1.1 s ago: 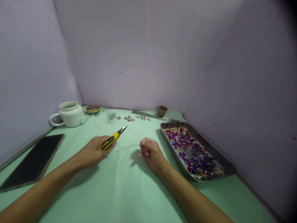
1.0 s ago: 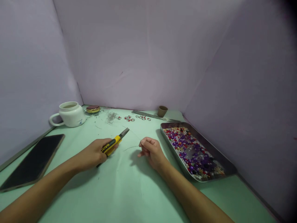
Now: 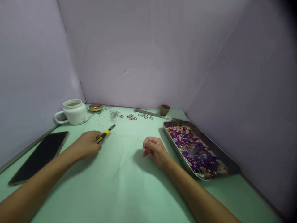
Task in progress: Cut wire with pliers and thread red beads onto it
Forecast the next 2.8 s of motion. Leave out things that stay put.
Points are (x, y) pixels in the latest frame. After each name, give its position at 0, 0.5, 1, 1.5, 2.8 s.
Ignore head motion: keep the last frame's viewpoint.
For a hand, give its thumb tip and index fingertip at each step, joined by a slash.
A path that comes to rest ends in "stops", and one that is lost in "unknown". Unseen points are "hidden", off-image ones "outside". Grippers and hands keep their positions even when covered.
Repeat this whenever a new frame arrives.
yellow and black pliers: (104, 134) (102, 145) stops
bent thin wire: (142, 146) (133, 162) (129, 153) (129, 157) (128, 155)
left hand: (99, 145)/(101, 143) (128, 160)/(127, 161) (130, 156)/(128, 158) (130, 153)/(128, 157) (127, 151)/(124, 156)
right hand: (144, 143)/(144, 147) (134, 162)/(137, 164) (133, 154)/(132, 152) (131, 159)/(131, 159) (138, 143)/(132, 156)

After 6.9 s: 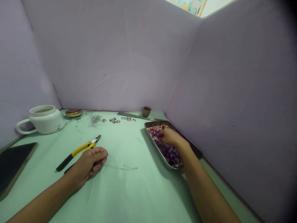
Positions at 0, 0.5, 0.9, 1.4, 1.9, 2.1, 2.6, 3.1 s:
right hand: (162, 142)/(158, 141) (157, 139)/(153, 138) (154, 139)/(155, 140) (154, 139)/(154, 140) (156, 129)/(154, 129) (152, 123)/(151, 126) (134, 142)/(131, 147) (153, 129)/(152, 127)

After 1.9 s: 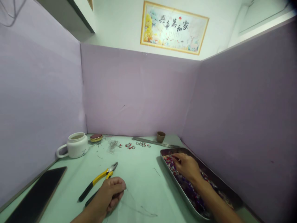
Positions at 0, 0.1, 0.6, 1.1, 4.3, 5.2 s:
bent thin wire: (127, 190) (127, 189) (127, 193) (128, 194) (130, 183) (139, 171)
long straight thin wire: hidden hidden hidden hidden (142, 122) (139, 191)
left hand: (127, 183)/(123, 191) (127, 182)/(122, 192) (126, 186)/(122, 193) (129, 188)/(125, 194) (122, 198)/(128, 194) (127, 200)/(134, 201)
right hand: (174, 158)/(172, 158) (170, 153)/(169, 155) (152, 173)/(150, 180) (171, 160)/(170, 157) (144, 124)/(144, 124) (140, 191)/(137, 198)

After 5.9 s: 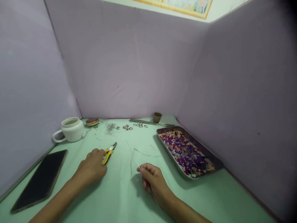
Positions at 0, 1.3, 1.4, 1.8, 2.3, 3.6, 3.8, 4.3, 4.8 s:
yellow and black pliers: (105, 158) (120, 175) (120, 174) (119, 174) (116, 164) (120, 170) (110, 161) (111, 171) (114, 177)
long straight thin wire: (139, 167) (141, 165) (141, 165) (142, 166) (148, 151) (138, 153) (130, 146) (131, 158) (134, 159)
left hand: (102, 165)/(106, 157) (113, 193)/(123, 186) (113, 194)/(123, 186) (110, 195)/(119, 189) (112, 184)/(114, 178) (115, 191)/(120, 184) (106, 181)/(111, 174) (102, 192)/(109, 183) (102, 198)/(110, 189)
right hand: (139, 166)/(138, 172) (142, 163)/(140, 168) (142, 164)/(140, 168) (143, 166)/(140, 169) (157, 156)/(155, 149) (138, 177)/(140, 178) (144, 193)/(145, 195) (134, 156)/(132, 163) (134, 161)/(132, 163)

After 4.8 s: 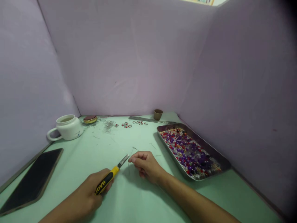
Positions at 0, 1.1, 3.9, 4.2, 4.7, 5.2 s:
left hand: (95, 201)/(104, 191) (104, 192)/(110, 183) (102, 194)/(117, 172) (103, 196)/(117, 173) (107, 204)/(114, 196) unknown
right hand: (131, 160)/(129, 163) (130, 161)/(128, 162) (133, 161)/(130, 167) (132, 162)/(130, 167) (132, 163)/(131, 169) (131, 165)/(127, 168)

